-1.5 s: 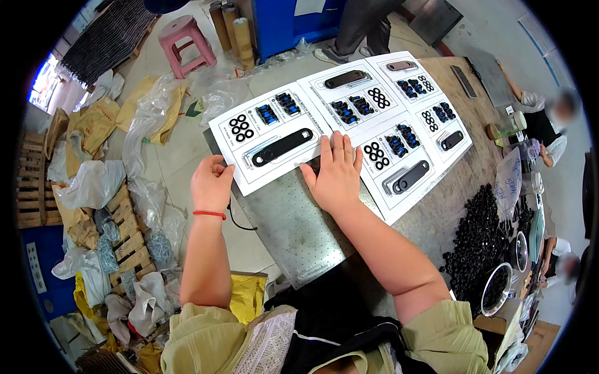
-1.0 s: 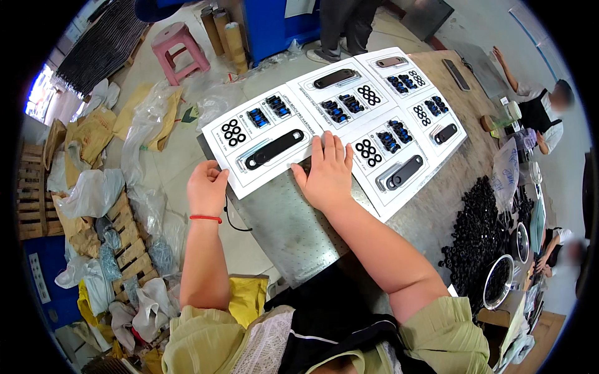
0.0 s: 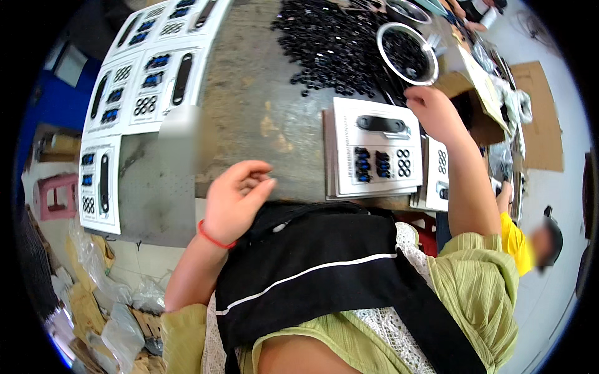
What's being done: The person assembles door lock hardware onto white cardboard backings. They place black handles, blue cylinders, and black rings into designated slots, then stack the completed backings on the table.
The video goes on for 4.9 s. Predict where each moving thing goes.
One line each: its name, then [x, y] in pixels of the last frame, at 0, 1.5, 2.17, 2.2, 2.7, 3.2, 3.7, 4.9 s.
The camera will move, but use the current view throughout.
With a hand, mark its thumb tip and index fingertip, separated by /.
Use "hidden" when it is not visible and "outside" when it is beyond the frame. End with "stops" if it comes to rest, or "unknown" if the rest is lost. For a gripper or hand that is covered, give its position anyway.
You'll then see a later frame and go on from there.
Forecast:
white hardware card: [377, 147] [329, 136] [301, 157] [300, 156] [300, 154] [294, 153] [297, 152] [311, 149]
left hand: [268, 184]/[265, 168] [298, 189]/[286, 181] [304, 211]/[294, 212] [304, 210]/[294, 212] [306, 207]/[296, 215] [301, 203]/[297, 214] [300, 205]/[297, 216] [291, 96]/[256, 90]
right hand: [407, 103]/[404, 95] [372, 102]/[364, 87] [325, 114]/[309, 98] [325, 114]/[309, 98] [358, 145]/[344, 120] [349, 145]/[335, 115] [347, 133]/[332, 106] [267, 78]/[258, 62]

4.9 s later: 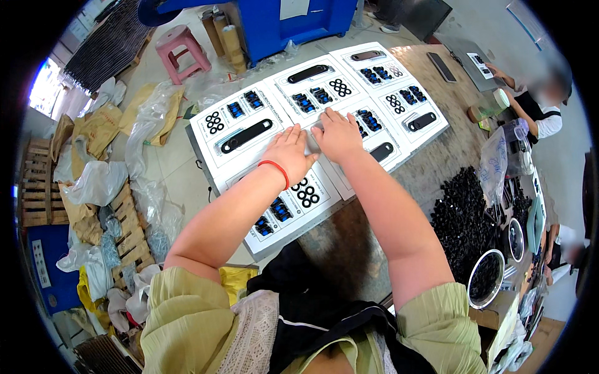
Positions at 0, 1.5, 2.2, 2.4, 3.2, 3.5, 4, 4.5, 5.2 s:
left hand: [315, 154]/[300, 130] [316, 166]/[297, 132] [317, 167]/[296, 133] [316, 168]/[296, 132] [318, 166]/[297, 130] [318, 166]/[296, 130] [319, 165]/[298, 130] [227, 169]/[217, 147] [221, 185]/[216, 169]
right hand: [314, 129]/[324, 114] [375, 102]/[375, 97] [372, 101]/[374, 96] [371, 101]/[374, 96] [423, 145]/[433, 138] [421, 144]/[432, 136] [415, 154]/[424, 143] [369, 188]/[395, 166] [368, 187]/[394, 165]

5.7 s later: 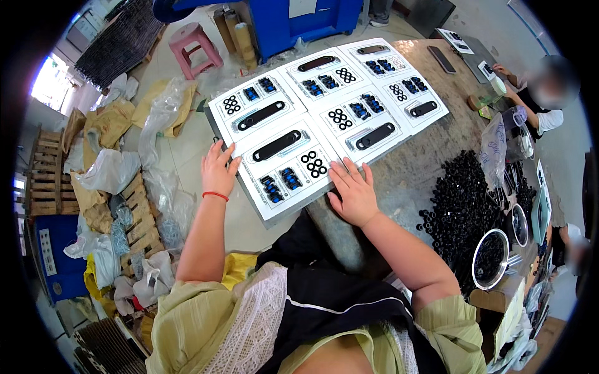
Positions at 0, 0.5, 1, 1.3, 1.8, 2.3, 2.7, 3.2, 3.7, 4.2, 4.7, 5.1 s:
stack of white hardware cards: [408, 281] [408, 281] [408, 281] [408, 281] [408, 281] [409, 289] [410, 289] [410, 289] [401, 273] [392, 249] [407, 267] [419, 274]
left hand: [237, 160]/[232, 146] [259, 147]/[252, 133] [310, 134]/[294, 113] [308, 136]/[293, 115] [354, 185]/[359, 168] [385, 261]/[381, 249] [390, 265]/[385, 252] [392, 262]/[386, 253] [366, 225]/[367, 224] [333, 176]/[338, 184] [349, 182]/[348, 171] [429, 313]/[422, 302]

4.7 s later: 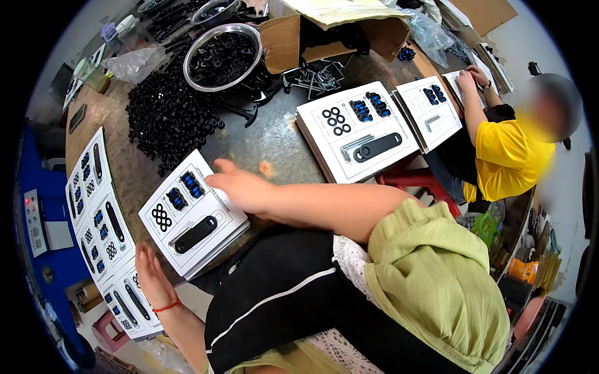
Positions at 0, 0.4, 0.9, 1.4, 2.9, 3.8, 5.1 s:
thick stack of white hardware cards: [358, 133] [358, 133] [358, 136] [354, 132] [290, 158] stops
left hand: [139, 254]/[140, 243] [257, 174]/[263, 164] [312, 150]/[321, 149] [319, 149]/[324, 148] [237, 185]/[250, 171] [231, 192]/[220, 163] [240, 185]/[231, 160]
right hand: [210, 175]/[218, 161] [396, 88]/[392, 87] [398, 98]/[388, 114] unknown

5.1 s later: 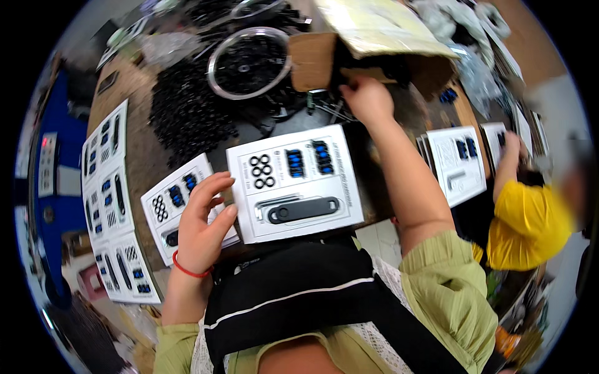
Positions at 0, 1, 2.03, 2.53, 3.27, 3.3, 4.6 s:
black ring washer: hidden hidden hidden [329, 152] [466, 166] [465, 165] [458, 160]
left hand: [230, 209]/[228, 181] [178, 205]/[170, 183] [218, 94]/[224, 96] [320, 113]/[311, 103] [434, 149]/[428, 142] [438, 151]/[432, 144] [434, 144]/[434, 137]
right hand: [333, 90]/[345, 93] [270, 82]/[261, 82] [229, 87]/[224, 81] [336, 94]/[332, 98] [464, 164]/[464, 164] [462, 165]/[462, 164] [452, 162]/[450, 162]

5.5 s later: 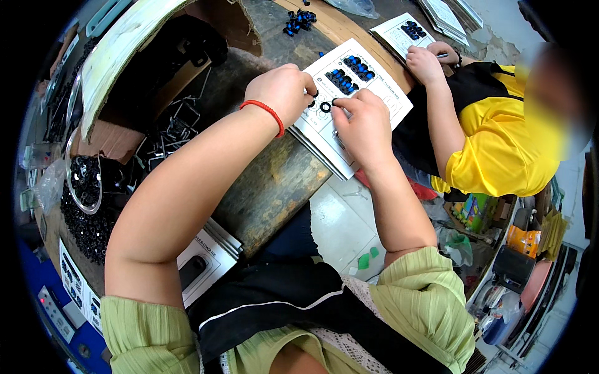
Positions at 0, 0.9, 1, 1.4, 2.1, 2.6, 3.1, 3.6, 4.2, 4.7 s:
black ring washer: hidden hidden hidden hidden hidden hidden hidden [217, 158] [333, 110] [334, 110]
left hand: [306, 97]/[306, 93] [304, 89]/[307, 87] [303, 89]/[306, 84] [179, 92]/[178, 86] [92, 169]/[87, 167] [89, 157]/[85, 161] [82, 170]/[83, 168] [217, 164]/[214, 164] [331, 127]/[310, 123] [285, 123]/[262, 123]
right hand: [335, 112]/[336, 108] [318, 101]/[323, 99] [319, 100]/[324, 99] [250, 83]/[248, 74] [181, 128]/[181, 114] [221, 180]/[221, 155] [218, 184]/[218, 163] [225, 171]/[230, 163] [337, 107]/[335, 103] [323, 144]/[328, 123]

